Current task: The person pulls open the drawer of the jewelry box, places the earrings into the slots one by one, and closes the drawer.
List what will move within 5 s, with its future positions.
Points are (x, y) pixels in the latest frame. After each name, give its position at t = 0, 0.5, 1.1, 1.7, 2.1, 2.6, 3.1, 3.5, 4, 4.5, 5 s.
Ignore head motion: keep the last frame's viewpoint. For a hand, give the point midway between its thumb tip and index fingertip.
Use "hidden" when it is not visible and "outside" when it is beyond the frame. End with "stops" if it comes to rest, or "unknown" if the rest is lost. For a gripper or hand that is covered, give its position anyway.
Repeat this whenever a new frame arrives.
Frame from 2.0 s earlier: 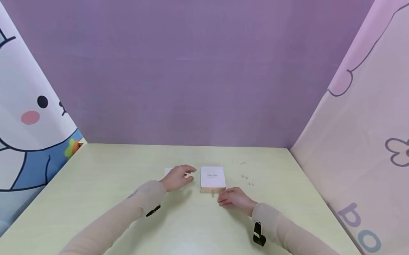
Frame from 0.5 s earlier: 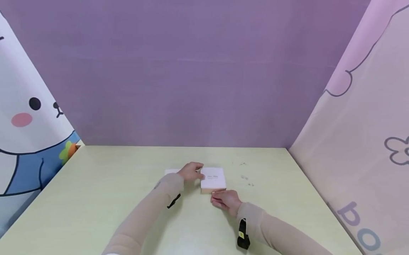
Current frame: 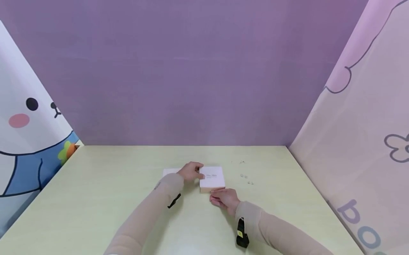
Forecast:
right hand: (210, 194) (210, 194) (210, 195) (211, 198) (211, 200) (212, 201) (211, 204) stops

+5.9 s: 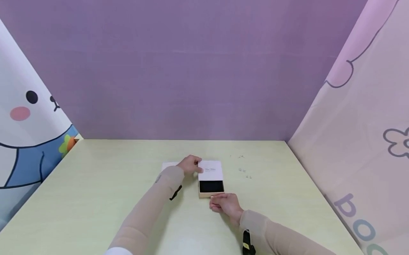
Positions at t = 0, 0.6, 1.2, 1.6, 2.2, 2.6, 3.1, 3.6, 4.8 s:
right hand: (210, 200) (209, 200) (215, 201) (228, 190) (240, 173) (248, 171) (251, 177) (250, 178) (248, 173)

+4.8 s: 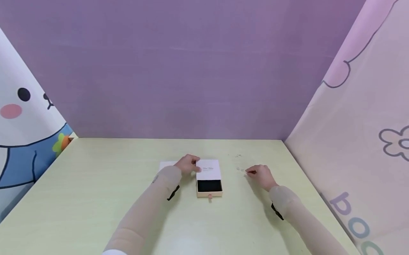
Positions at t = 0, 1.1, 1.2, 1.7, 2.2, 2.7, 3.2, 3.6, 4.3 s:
small silver stud earring: (247, 173) (239, 171) (238, 171) (232, 173) (227, 174) (221, 177) (216, 179) (211, 183) (205, 186)
right hand: (246, 173) (238, 172) (237, 171) (232, 173) (227, 175) (221, 178) (216, 180) (210, 183) (205, 187)

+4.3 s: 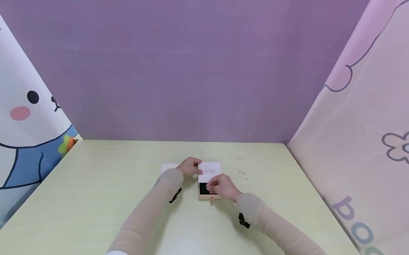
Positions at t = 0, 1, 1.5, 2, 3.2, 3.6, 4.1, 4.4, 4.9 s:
right hand: (207, 189) (207, 189) (205, 189) (205, 189) (213, 184) (228, 177) (243, 175) (246, 177) (246, 178)

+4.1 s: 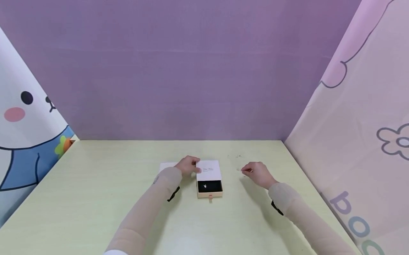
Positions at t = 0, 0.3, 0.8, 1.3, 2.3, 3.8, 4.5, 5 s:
small silver stud earring: (244, 176) (244, 176) (244, 176) (243, 176) (243, 175) (236, 172) (233, 174) (228, 175)
right hand: (241, 172) (243, 175) (244, 176) (247, 178) (243, 178) (236, 173) (232, 174) (229, 176)

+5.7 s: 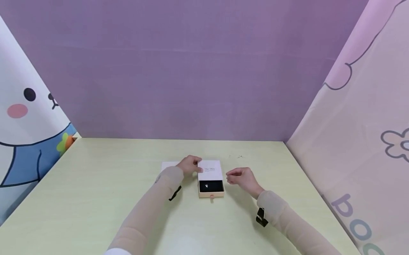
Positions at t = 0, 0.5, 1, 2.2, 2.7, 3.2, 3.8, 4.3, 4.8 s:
small silver stud earring: (226, 176) (224, 178) (221, 179) (214, 186) (214, 186) (215, 185) (215, 186) (215, 186) hidden
right hand: (226, 177) (223, 178) (221, 179) (215, 186) (214, 187) (215, 187) (215, 187) (214, 185) (214, 182)

